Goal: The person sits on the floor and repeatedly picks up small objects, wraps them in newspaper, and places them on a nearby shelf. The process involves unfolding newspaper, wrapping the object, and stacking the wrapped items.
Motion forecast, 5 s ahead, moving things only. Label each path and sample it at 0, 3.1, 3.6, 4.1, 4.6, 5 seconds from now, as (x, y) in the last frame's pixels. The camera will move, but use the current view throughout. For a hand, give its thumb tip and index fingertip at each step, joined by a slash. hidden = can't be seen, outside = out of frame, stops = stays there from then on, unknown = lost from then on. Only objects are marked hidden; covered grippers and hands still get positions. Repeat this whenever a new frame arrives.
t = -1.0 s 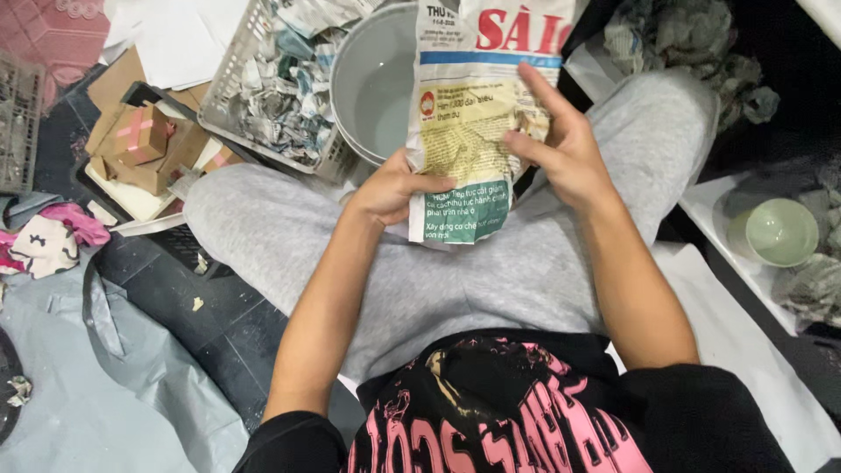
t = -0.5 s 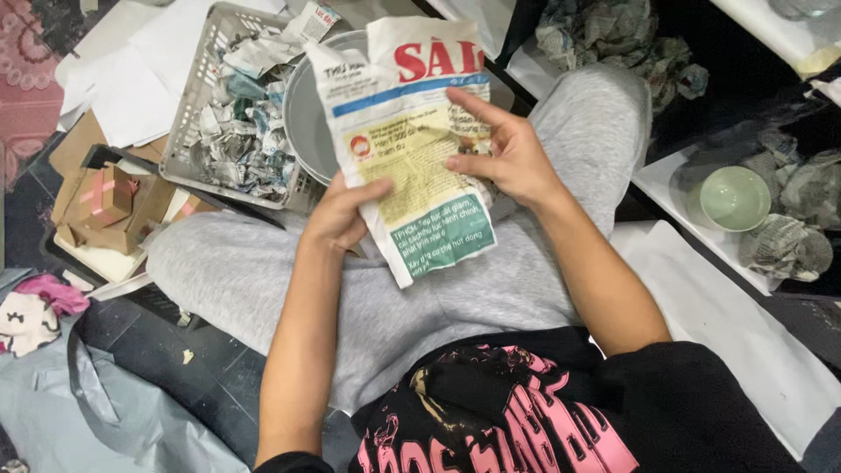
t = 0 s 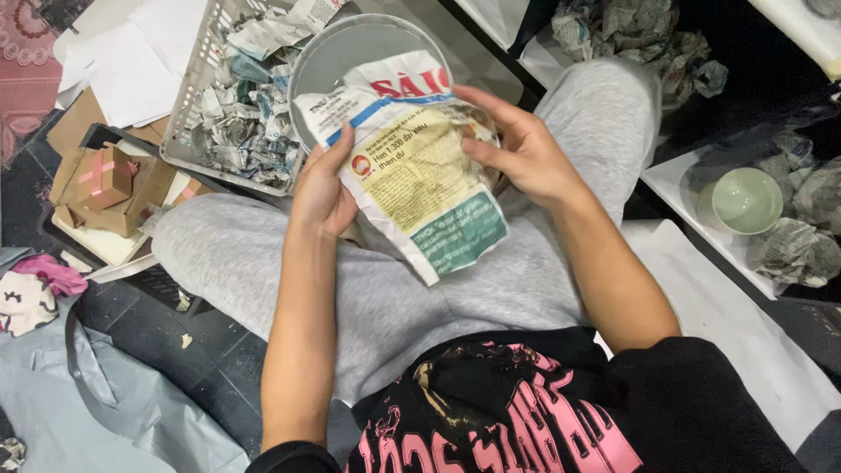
newspaper sheet with red SÀI masthead and yellow and green panels: (410, 164) (369, 194) (316, 143) (322, 151) (378, 191) (371, 207)
left hand: (343, 126)/(362, 111) (305, 181)/(291, 155) (268, 191)/(261, 180) (311, 196)/(290, 154) (339, 183)/(321, 148) (331, 199)/(327, 162)
right hand: (462, 154)/(459, 86) outside (376, 193)/(400, 221) (375, 185)/(383, 209) (400, 137)/(396, 99) (396, 180)/(386, 162)

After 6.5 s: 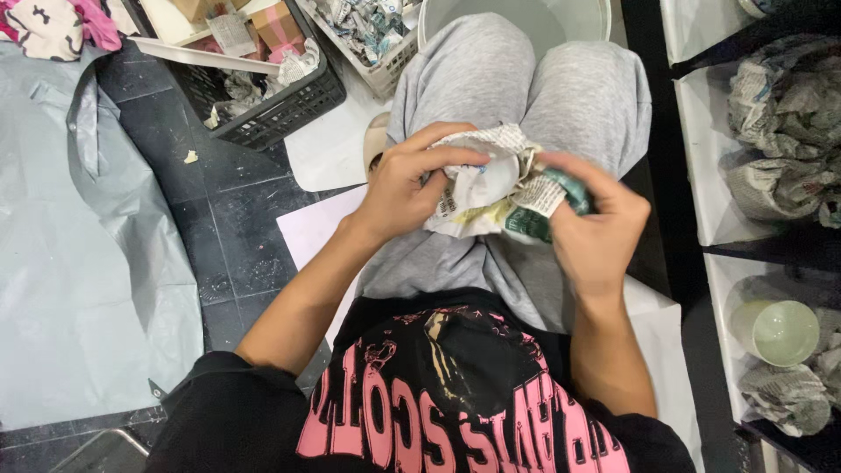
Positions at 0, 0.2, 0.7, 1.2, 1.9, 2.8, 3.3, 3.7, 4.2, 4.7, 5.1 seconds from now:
newspaper sheet with red SÀI masthead and yellow and green panels: (497, 187) (500, 179) (465, 203) (505, 202) (555, 171) (727, 242) outside outside outside hidden hidden
left hand: (435, 174)/(479, 159) (440, 172)/(480, 154) (452, 189)/(445, 174) (453, 205)/(494, 156) (536, 181)/(538, 107) (672, 184)/(709, 185) outside outside outside (387, 57)/(388, 50) (409, 100)/(410, 85)
right hand: (550, 188)/(552, 157) (535, 179)/(549, 151) (497, 190)/(533, 161) (542, 172)/(542, 129) (572, 177)/(584, 128) (657, 278)/(672, 244) outside outside outside (544, 57)/(529, 58) (412, 94)/(414, 77)

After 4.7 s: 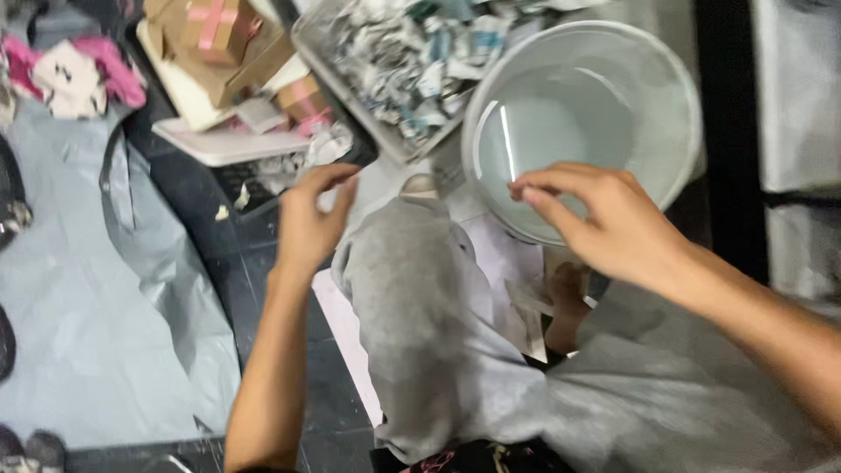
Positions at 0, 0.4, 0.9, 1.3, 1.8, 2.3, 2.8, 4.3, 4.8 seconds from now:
crumpled newspaper sheet with red GÒN masthead and photo: hidden hidden hidden (366, 41) (371, 47) (527, 168) (664, 264) (697, 374) (649, 355)
left hand: (352, 178)/(352, 166) (388, 161)/(387, 141) (393, 161)/(389, 144) (381, 109)/(323, 70) (358, 71)/(339, 25) (497, 129)/(501, 83) (609, 226)/(620, 197) (603, 239)/(600, 234) (627, 240)/(610, 230)
right hand: (530, 198)/(513, 186) (392, 152)/(391, 127) (403, 101)/(390, 87) (371, 36)/(375, 25) (414, 50)/(406, 20) (629, 198)/(606, 140) (794, 277)/(777, 241) (706, 441)/(704, 459) (662, 434)/(719, 379)

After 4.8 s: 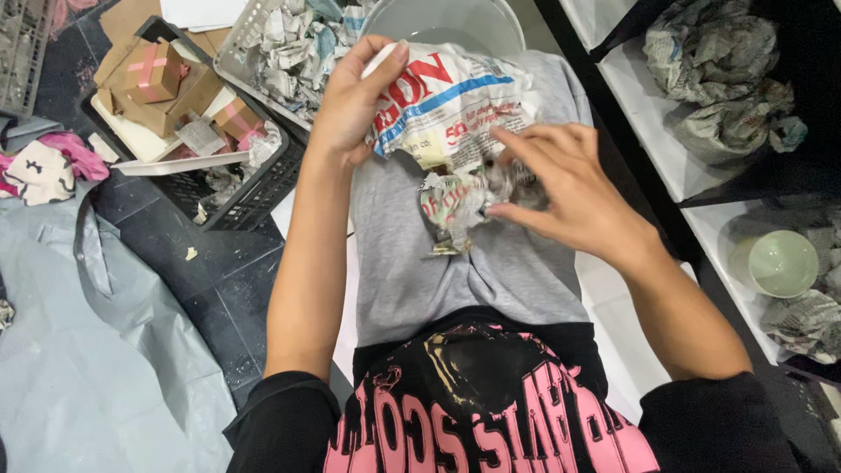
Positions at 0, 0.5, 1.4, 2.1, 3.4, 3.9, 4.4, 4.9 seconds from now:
crumpled newspaper sheet with red GÒN masthead and photo: (460, 142) (463, 155) (496, 134) (510, 135) (455, 152) (454, 165) (453, 123) (459, 119)
small round white dish with gray rim: hidden hidden hidden hidden outside outside (576, 26) (465, 142)
left hand: (401, 44)/(402, 54) (384, 34)/(385, 37) (463, 197)/(456, 167) (450, 178)/(437, 119) (439, 160)/(437, 128) (426, 162)/(401, 99) (424, 117)/(345, 38) (422, 126)/(381, 76)
right hand: (498, 215)/(501, 134) (499, 260)/(490, 241) (521, 272)/(508, 243) (494, 227)/(501, 160) outside outside outside/(591, 31) (494, 149)/(501, 174)

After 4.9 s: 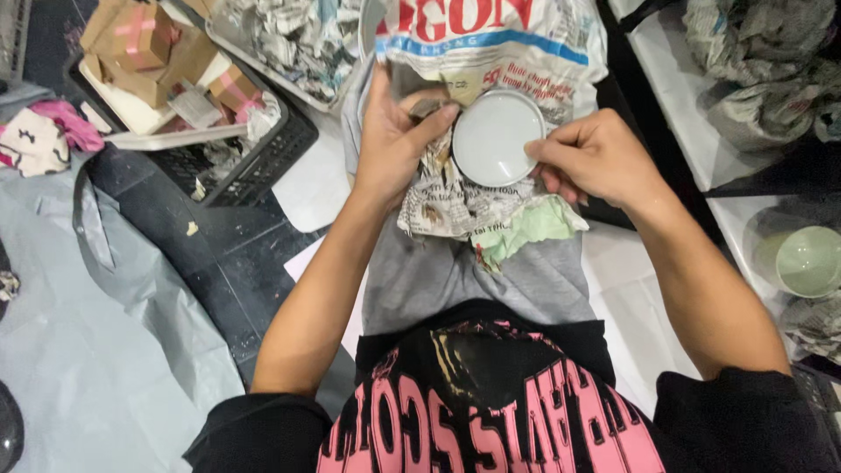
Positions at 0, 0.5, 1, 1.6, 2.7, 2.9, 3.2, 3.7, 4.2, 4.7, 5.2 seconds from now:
crumpled newspaper sheet with red GÒN masthead and photo: (493, 112) (496, 169) (512, 167) (498, 178) (490, 199) (486, 208) (484, 206) (467, 193) (470, 180) (486, 197) (496, 190)
left hand: (453, 119)/(409, 60) (485, 138)/(476, 62) (479, 149)/(492, 70) (466, 149)/(485, 48) (484, 161)/(514, 123) (486, 172)/(502, 113) (492, 184)/(502, 110) (453, 241)/(475, 160) (467, 163)/(483, 143) (483, 198)/(507, 145) (480, 144)/(500, 140)
right hand: (530, 148)/(536, 174) (532, 152)/(532, 174) (575, 119)/(591, 70) (534, 149)/(515, 130) (527, 184)/(533, 122) (516, 203)/(514, 138) (516, 199)/(510, 170) (521, 187)/(513, 160) (508, 229)/(518, 142) (503, 214)/(524, 188) (496, 217)/(526, 193)

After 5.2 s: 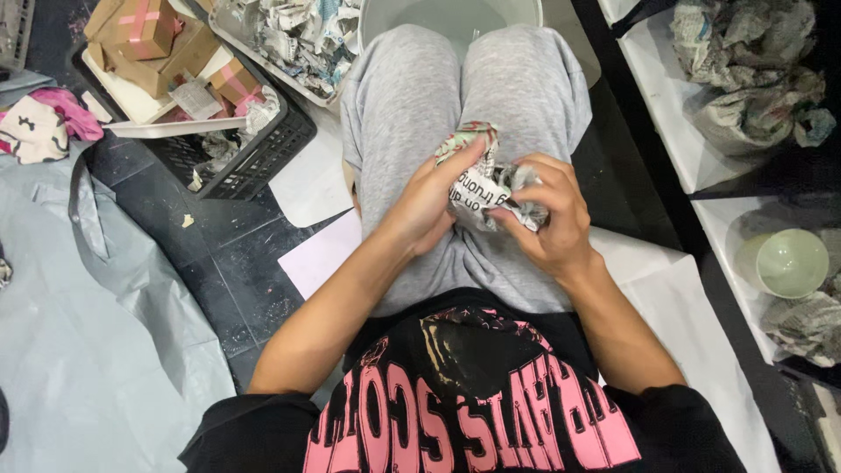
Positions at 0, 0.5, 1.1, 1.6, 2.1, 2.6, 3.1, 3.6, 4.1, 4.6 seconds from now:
crumpled newspaper sheet with red GÒN masthead and photo: (489, 184) (524, 175) (759, 191) outside outside (756, 56) outside hidden hidden hidden
left hand: (474, 139)/(494, 137) (529, 128)/(515, 111) (818, 128)/(758, 157) outside outside outside (715, 14)/outside (336, 9)/outside (318, 44)/(298, 11) (320, 31)/(310, 33)
right hand: (489, 211)/(518, 187) (534, 195)/(566, 171) (770, 208)/(801, 181) outside outside (765, 60)/(757, 59) outside outside (349, 66)/(352, 52) (353, 106)/(357, 106)

